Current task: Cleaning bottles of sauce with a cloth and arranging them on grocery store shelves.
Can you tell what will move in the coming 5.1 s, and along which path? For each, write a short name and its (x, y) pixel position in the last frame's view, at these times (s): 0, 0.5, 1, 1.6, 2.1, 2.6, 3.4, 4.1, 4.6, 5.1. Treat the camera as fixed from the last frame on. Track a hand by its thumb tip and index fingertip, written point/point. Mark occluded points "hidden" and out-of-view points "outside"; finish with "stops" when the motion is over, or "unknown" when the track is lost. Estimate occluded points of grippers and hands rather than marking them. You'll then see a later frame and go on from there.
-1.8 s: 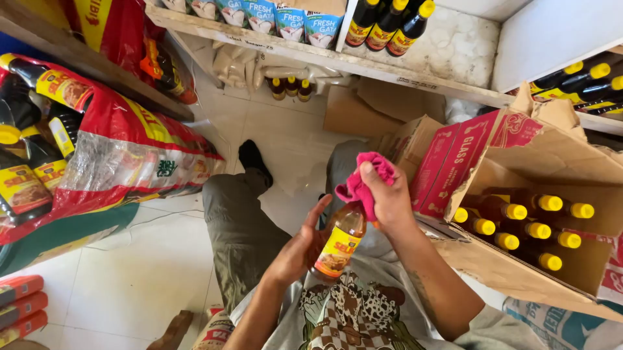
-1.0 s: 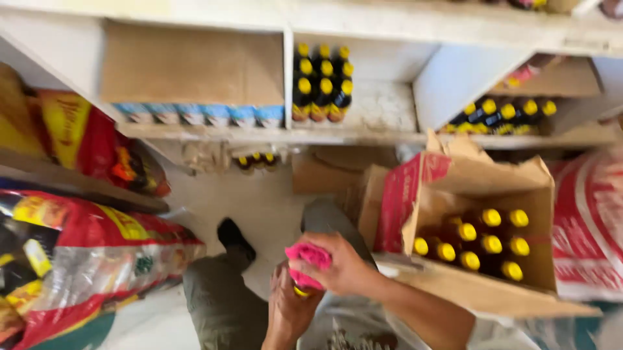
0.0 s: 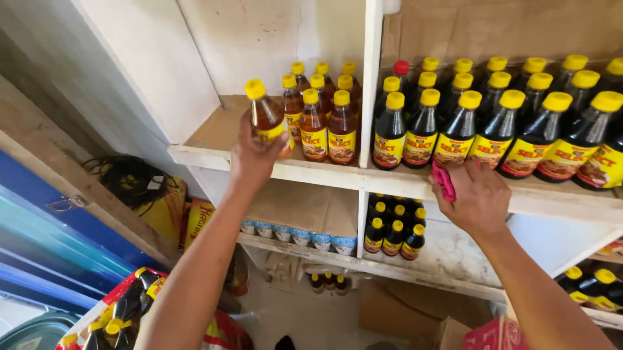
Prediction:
pink cloth: (443, 181) (443, 183) (439, 185) (441, 187) (442, 185) (501, 294) outside outside outside outside
amber sauce bottle with yellow cap: (270, 122) (285, 124) (282, 126) (281, 124) (287, 129) hidden hidden hidden hidden hidden
left hand: (286, 135)/(257, 104) (293, 151)/(279, 121) (293, 156)/(289, 127) (293, 153)/(270, 122) (293, 265)/(264, 238) outside outside outside outside outside
right hand: (431, 178)/(448, 167) (432, 176)/(444, 168) (431, 177)/(443, 169) (432, 179)/(446, 168) (431, 178)/(446, 168) (490, 289)/(488, 282) outside outside/(326, 348) outside outside

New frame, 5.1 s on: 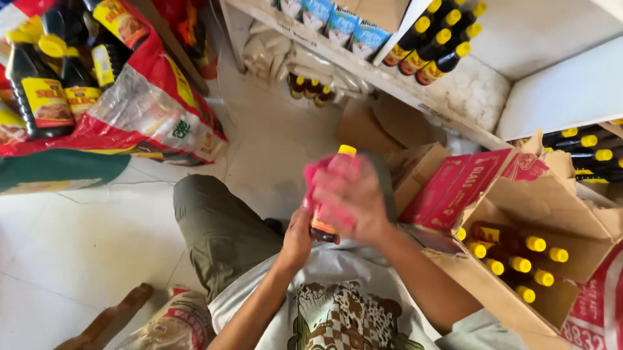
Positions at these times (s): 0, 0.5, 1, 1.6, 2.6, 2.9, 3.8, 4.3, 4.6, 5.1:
pink cloth: (329, 191) (320, 202) (320, 209) (312, 219) (334, 175) (344, 182) (356, 160) (361, 170) (350, 202) (354, 164)
amber sauce bottle with yellow cap: (331, 199) (329, 195) (329, 199) (327, 198) (316, 187) (325, 193) (331, 185) (337, 193) (328, 180) (332, 190)
left hand: (305, 205)/(329, 218) (307, 212)/(323, 200) (311, 217)/(320, 200) (308, 217)/(318, 204) (307, 198)/(310, 176) (316, 199)/(324, 182) (315, 184)/(327, 164) (317, 190)/(330, 170) (316, 180)/(324, 160) (322, 184)/(330, 165)
right hand: (320, 208)/(316, 189) (312, 223)/(305, 201) (315, 223)/(312, 208) (306, 234)/(303, 216) (330, 188)/(337, 157) (336, 193)/(348, 160) (358, 168)/(357, 144) (364, 172)/(366, 143) (338, 222)/(353, 179) (353, 175)/(357, 143)

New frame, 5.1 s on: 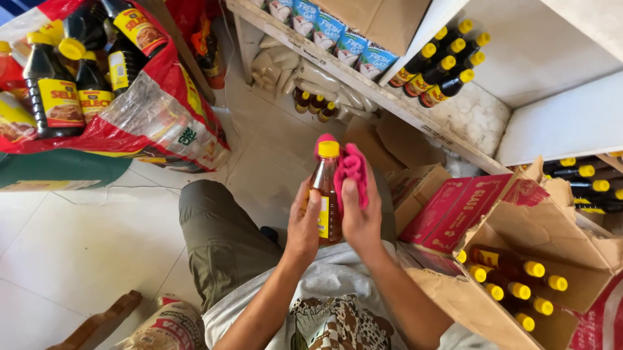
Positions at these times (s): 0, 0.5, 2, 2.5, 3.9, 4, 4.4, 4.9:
pink cloth: (349, 172) (347, 183) (353, 188) (382, 189) (388, 192) (390, 189) (419, 163) (361, 182)
amber sauce bottle with yellow cap: (326, 196) (328, 193) (333, 184) (348, 219) (353, 245) (355, 242) (359, 213) (353, 197)
left hand: (316, 190)/(325, 172) (319, 187)/(328, 174) (334, 198)/(323, 168) (346, 209)/(345, 199) (344, 207)/(368, 212) (344, 207)/(366, 215) (344, 193)/(354, 196) (340, 185)/(343, 177)
right hand: (347, 182)/(352, 152) (343, 185)/(360, 150) (347, 199)/(374, 156) (363, 184)/(374, 148) (388, 192)/(393, 161) (368, 192)/(374, 173) (408, 162)/(419, 144) (356, 190)/(372, 152)

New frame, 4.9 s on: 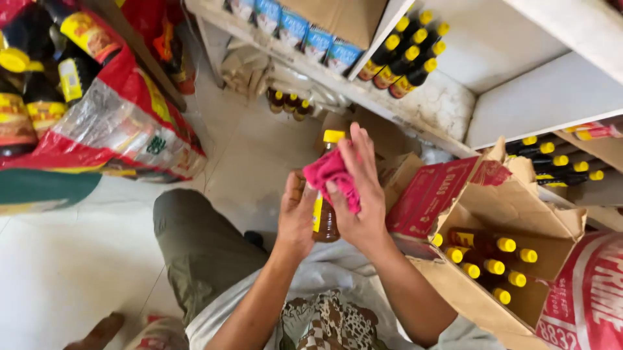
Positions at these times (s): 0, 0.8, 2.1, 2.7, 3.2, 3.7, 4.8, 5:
pink cloth: (331, 176) (319, 212) (344, 211) (363, 199) (347, 192) (355, 206) (330, 219) (354, 163)
amber sauce bottle with yellow cap: (328, 192) (310, 170) (295, 183) (314, 212) (307, 202) (317, 199) (310, 180) (323, 194)
left hand: (313, 182)/(316, 174) (292, 167)/(300, 164) (272, 175)/(282, 172) (284, 197)/(316, 193) (277, 191)/(308, 184) (290, 184)/(321, 183) (286, 176)/(302, 157) (298, 183)/(317, 166)
right hand: (327, 185)/(338, 145) (320, 223)/(333, 186) (349, 211)/(361, 174) (413, 175)/(369, 158) (357, 196)/(349, 182) (347, 211)/(350, 171) (323, 219)/(328, 200) (348, 163)/(356, 147)

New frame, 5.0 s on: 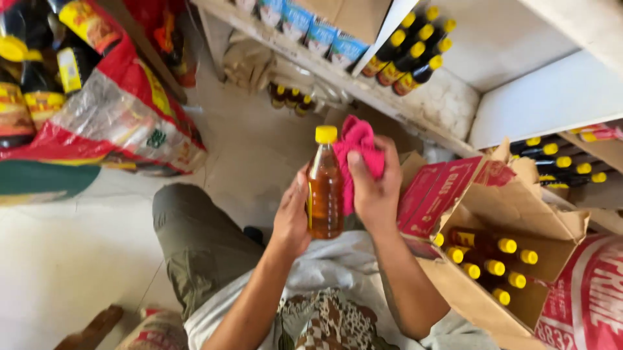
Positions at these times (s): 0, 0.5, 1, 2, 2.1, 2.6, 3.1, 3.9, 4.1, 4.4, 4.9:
pink cloth: (357, 156) (340, 188) (327, 212) (336, 184) (323, 212) (345, 192) (348, 163) (338, 191) (368, 169) (340, 225) (338, 215)
amber sauce bottle with yellow cap: (325, 187) (317, 177) (308, 167) (311, 169) (299, 166) (308, 171) (324, 180) (332, 187) (335, 192) (320, 177) (306, 176)
left hand: (300, 175)/(320, 158) (300, 167)/(315, 150) (277, 159)/(302, 143) (290, 162)/(305, 146) (273, 162)/(292, 145) (304, 170)/(304, 146) (328, 181)/(318, 154) (339, 215)/(327, 164) (350, 209)/(330, 162) (316, 183)/(313, 149) (290, 174)/(299, 147)
right hand: (351, 155)/(360, 139) (332, 192)/(339, 179) (318, 218)/(323, 203) (329, 187)/(335, 167) (316, 216)/(322, 201) (340, 192)/(342, 176) (334, 174)/(341, 156) (339, 200)/(328, 185) (357, 173)/(361, 157) (334, 224)/(338, 208) (333, 220)/(338, 202)

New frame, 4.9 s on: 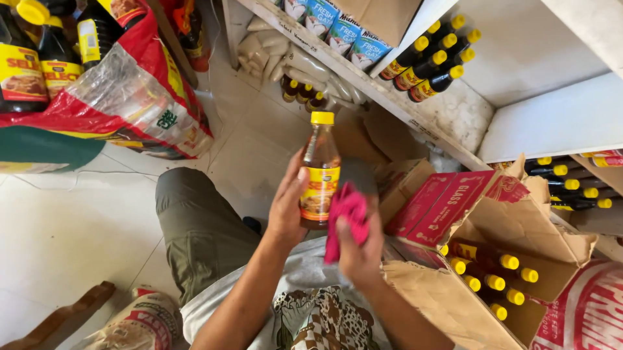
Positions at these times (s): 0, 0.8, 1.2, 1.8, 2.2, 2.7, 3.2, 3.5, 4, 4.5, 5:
pink cloth: (348, 218) (341, 231) (367, 202) (354, 203) (346, 191) (344, 184) (353, 186) (350, 213) (338, 206) (365, 183) (346, 193)
amber sauce bottle with yellow cap: (319, 175) (311, 160) (308, 164) (302, 173) (305, 180) (304, 178) (303, 168) (289, 151) (302, 159) (304, 160) (332, 179)
left hand: (304, 171)/(315, 145) (280, 160)/(315, 144) (323, 172)/(307, 140) (319, 174)/(304, 149) (317, 180)/(305, 151) (315, 181)/(305, 149) (289, 156)/(299, 137) (279, 141)/(281, 126) (291, 148)/(296, 134) (263, 140)/(308, 139) (309, 161)/(327, 155)
right hand: (342, 222)/(349, 205) (343, 221)/(343, 205) (370, 204)/(370, 185) (356, 192)/(357, 179) (347, 168)/(334, 163) (345, 161)/(332, 161) (367, 168)/(351, 156) (356, 205)/(357, 188) (324, 198)/(338, 201) (358, 187)/(372, 177) (333, 198)/(342, 174)

